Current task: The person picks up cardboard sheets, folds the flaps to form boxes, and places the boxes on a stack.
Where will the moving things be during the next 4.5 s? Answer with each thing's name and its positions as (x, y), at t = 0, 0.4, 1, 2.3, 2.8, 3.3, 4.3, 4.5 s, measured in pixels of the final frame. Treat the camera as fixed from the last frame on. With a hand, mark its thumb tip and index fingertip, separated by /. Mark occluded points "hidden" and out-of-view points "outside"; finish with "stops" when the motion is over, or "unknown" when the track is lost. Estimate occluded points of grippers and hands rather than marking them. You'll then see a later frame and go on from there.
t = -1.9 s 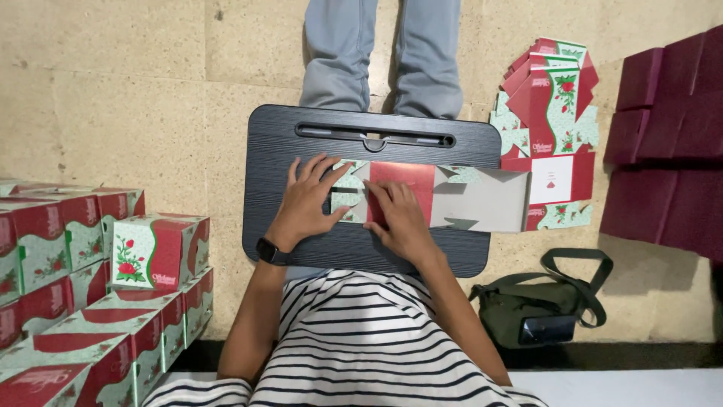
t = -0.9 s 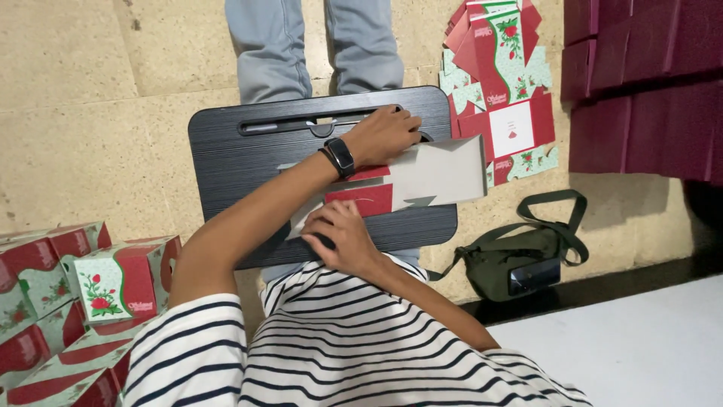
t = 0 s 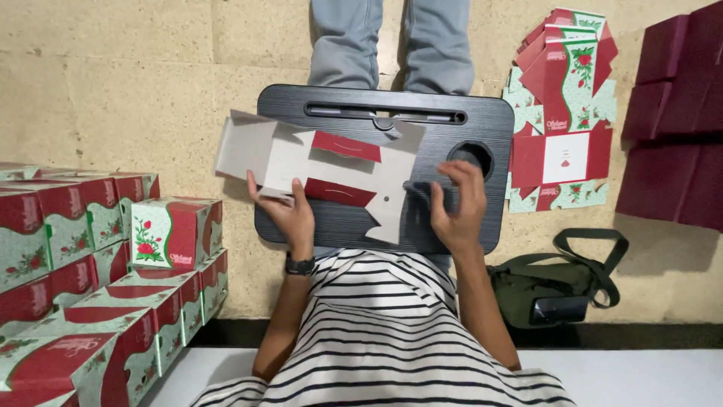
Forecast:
red and green floral cardboard box: (322, 170) (337, 158) (331, 162) (337, 195) (336, 193) (356, 178) (369, 186) (373, 188)
left hand: (301, 176)/(251, 171) (305, 201)/(243, 159) (327, 192)/(318, 173) (349, 189)/(356, 192) (361, 192)/(367, 190) (329, 178)/(314, 150) (383, 202)/(395, 186) (391, 207)/(404, 190)
right hand: (436, 180)/(436, 167) (408, 225)/(400, 216) (418, 216)/(401, 217) (426, 194)/(435, 185) (410, 206)/(418, 188) (441, 194)/(439, 188) (431, 207)/(428, 199) (433, 205)/(429, 197)

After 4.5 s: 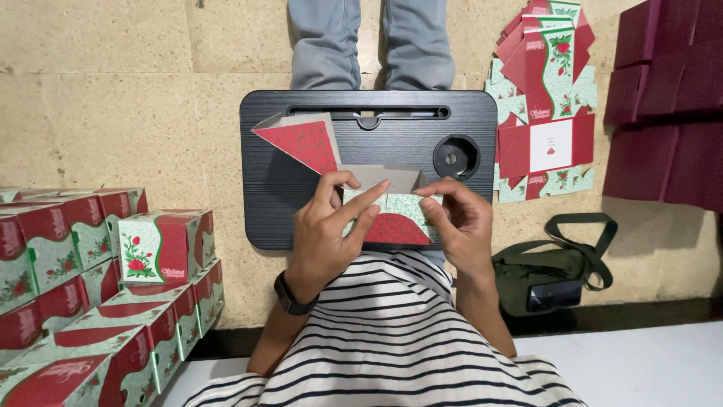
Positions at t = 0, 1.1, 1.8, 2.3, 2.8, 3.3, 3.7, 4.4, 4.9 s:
red and green floral cardboard box: (356, 187) (355, 153) (325, 182) (327, 183) (332, 178) (351, 165) (373, 165) (386, 191) (389, 197)
left hand: (375, 205)/(387, 186) (339, 196)/(313, 158) (313, 198)/(304, 181) (339, 227)/(336, 195) (340, 220)/(339, 204) (345, 218)/(347, 209) (352, 221)/(350, 221) (354, 216)/(351, 218) (351, 209)/(351, 212)
right hand: (418, 199)/(413, 192) (342, 240)/(334, 231) (382, 240)/(359, 230) (370, 233)/(347, 227) (345, 249)/(334, 227) (351, 240)/(357, 198) (363, 220)/(356, 200) (386, 214)/(391, 208) (390, 207)/(398, 200)

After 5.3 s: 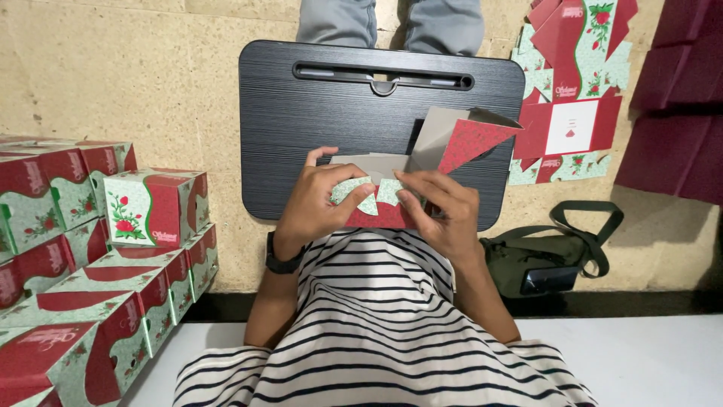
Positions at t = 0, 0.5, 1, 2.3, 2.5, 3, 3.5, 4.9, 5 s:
red and green floral cardboard box: (407, 175) (405, 179) (404, 180) (386, 129) (380, 130) (375, 136) (380, 168) (388, 181) (388, 181)
left hand: (371, 186)/(370, 189) (376, 198)/(372, 170) (375, 199)/(369, 165) (311, 150)/(317, 148) (305, 143)/(310, 138) (318, 105)/(323, 92) (332, 151)/(336, 119) (322, 155)/(330, 142) (323, 153)/(332, 136)
right hand: (398, 189)/(395, 179) (400, 190)/(397, 179) (402, 188)/(399, 184) (418, 170)/(415, 175) (425, 167)/(419, 176) (446, 95)/(428, 83) (439, 142)/(433, 117) (470, 162)/(457, 146) (454, 158)/(446, 141)

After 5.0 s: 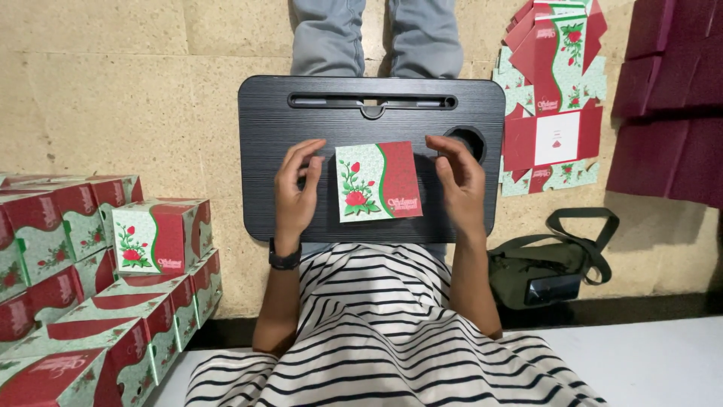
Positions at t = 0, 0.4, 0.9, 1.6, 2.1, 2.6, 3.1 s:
left hand: (315, 157)/(323, 142) (340, 214)/(341, 171) (339, 177)/(341, 164) (361, 232)/(335, 139) (365, 213)/(338, 128) (363, 207)/(340, 126) (357, 204)/(336, 124)
right hand: (439, 156)/(430, 141) (419, 203)/(422, 160) (419, 183)/(417, 156) (442, 168)/(434, 145) (439, 165)/(435, 145) (433, 167)/(435, 147) (426, 175)/(431, 150)

